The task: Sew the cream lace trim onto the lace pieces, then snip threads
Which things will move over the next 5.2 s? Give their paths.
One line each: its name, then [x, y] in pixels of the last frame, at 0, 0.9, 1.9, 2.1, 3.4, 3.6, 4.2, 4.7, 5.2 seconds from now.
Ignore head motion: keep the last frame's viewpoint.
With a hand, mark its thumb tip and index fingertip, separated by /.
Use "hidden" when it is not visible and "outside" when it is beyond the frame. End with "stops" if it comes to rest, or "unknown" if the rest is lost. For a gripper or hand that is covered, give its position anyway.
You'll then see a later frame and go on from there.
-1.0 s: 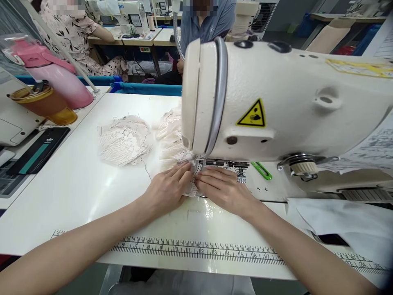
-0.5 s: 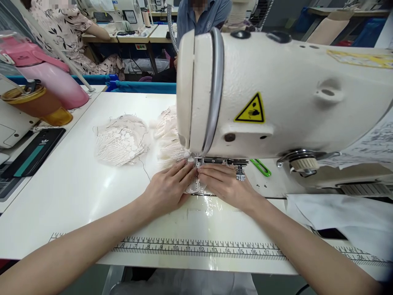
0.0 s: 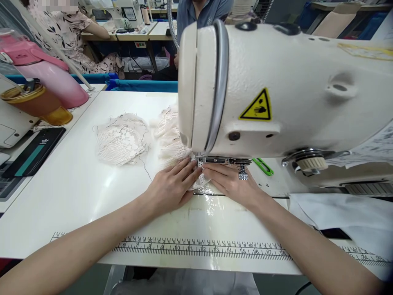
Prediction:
left hand: [192, 185]/[201, 169] [188, 177]/[195, 172] [193, 180]/[200, 168] [195, 180]/[200, 167] [187, 177]/[192, 175] [188, 177]/[193, 173] [191, 181]/[198, 170] [192, 182]/[199, 169] [193, 182]/[201, 169]

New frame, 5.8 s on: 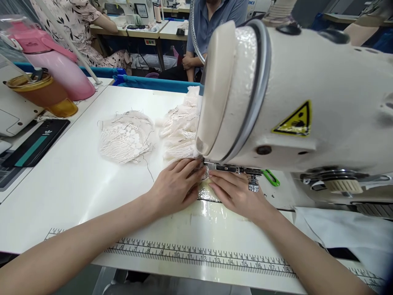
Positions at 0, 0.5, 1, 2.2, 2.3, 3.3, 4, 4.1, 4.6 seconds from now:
cream lace piece: [190, 159] [190, 159] [188, 158] [186, 153] [186, 152] [187, 159] stops
cream lace piece: [127, 138] [127, 138] [127, 138] [127, 138] [127, 138] [104, 135] [193, 225] [191, 222] [186, 200]
left hand: [199, 184]/[207, 171] [200, 186]/[205, 173] [200, 186]/[203, 173] [199, 184]/[200, 166] [199, 184]/[199, 166] [86, 117]/[97, 120] [204, 215]/[204, 205] [202, 207]/[204, 195] [198, 184]/[205, 172]
right hand: [214, 185]/[209, 178] [213, 184]/[211, 175] [208, 186]/[207, 173] [211, 183]/[210, 172] [211, 182]/[210, 172] [219, 176]/[218, 171] [224, 190]/[206, 190] [223, 189]/[208, 189] [220, 181]/[208, 179]

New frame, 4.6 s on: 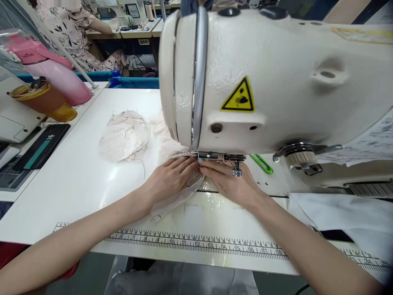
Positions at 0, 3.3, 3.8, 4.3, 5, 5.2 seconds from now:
cream lace piece: [179, 191] [185, 170] [188, 169] [183, 164] stops
left hand: [191, 176]/[198, 164] [182, 178]/[198, 165] [190, 178]/[199, 164] [184, 177]/[196, 167] [184, 176]/[192, 162] [187, 177]/[192, 161]

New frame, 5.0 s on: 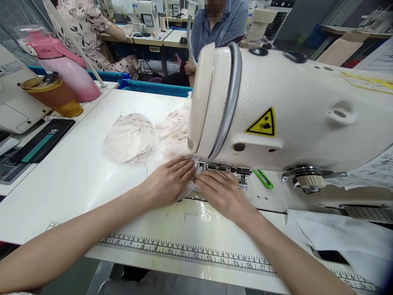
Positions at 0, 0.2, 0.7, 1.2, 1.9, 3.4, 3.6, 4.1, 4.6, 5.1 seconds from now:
left hand: [187, 183]/[195, 170] [191, 185]/[195, 169] [192, 186]/[196, 170] [193, 188]/[198, 171] [186, 175]/[192, 175] [188, 194]/[200, 176] [188, 193]/[200, 176] [189, 190]/[199, 172] [192, 191]/[201, 172] [193, 193]/[202, 173]
right hand: [207, 183]/[197, 183] [206, 184]/[198, 182] [208, 182]/[200, 179] [211, 177]/[204, 175] [210, 181]/[200, 180] [202, 195]/[198, 199] [198, 195]/[194, 200] [201, 193]/[196, 197] [212, 187]/[204, 194] [210, 184]/[207, 183]

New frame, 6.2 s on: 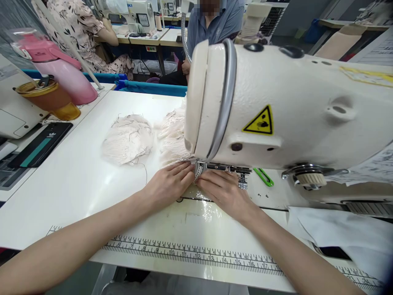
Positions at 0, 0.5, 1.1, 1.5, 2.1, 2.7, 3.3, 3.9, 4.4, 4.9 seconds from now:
cream lace piece: [182, 160] [181, 157] [181, 154] [181, 154] [179, 152] stops
cream lace piece: [127, 140] [127, 140] [127, 140] [127, 140] [127, 140] [127, 140] [127, 140] [130, 138] [55, 108] [70, 124]
left hand: [190, 179]/[194, 174] [189, 178]/[195, 171] [191, 181]/[198, 170] [189, 179]/[198, 172] [192, 180]/[198, 169] [194, 179]/[197, 166] [193, 177]/[196, 167] [125, 150]/[128, 155] outside outside
right hand: [203, 183]/[197, 185] [207, 180]/[197, 179] [208, 176]/[202, 171] [207, 175]/[201, 170] [204, 180]/[198, 172] [204, 181]/[198, 169] [208, 177]/[209, 173] stops

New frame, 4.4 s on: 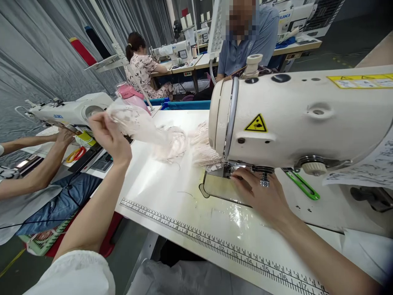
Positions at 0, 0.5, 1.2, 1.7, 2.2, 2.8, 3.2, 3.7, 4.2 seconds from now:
cream lace piece: [136, 125] [142, 133] [172, 186] [213, 212] [214, 197] [212, 196] [211, 195] [213, 185] [216, 181]
left hand: [108, 115]/[114, 117] [106, 99]/[110, 103] [189, 158]/[187, 165] [228, 199]/[229, 185] [228, 188]/[230, 174] [227, 187]/[230, 174] [227, 186]/[230, 173] [216, 221]/[217, 213] [209, 195]/[207, 189]
right hand: [236, 179]/[235, 176] [236, 177]/[234, 176] [237, 175]/[233, 173] [245, 180]/[233, 179] [236, 180]/[230, 171] [237, 180]/[229, 172] [238, 180]/[228, 171] [248, 186]/[235, 188] [235, 195]/[232, 195]

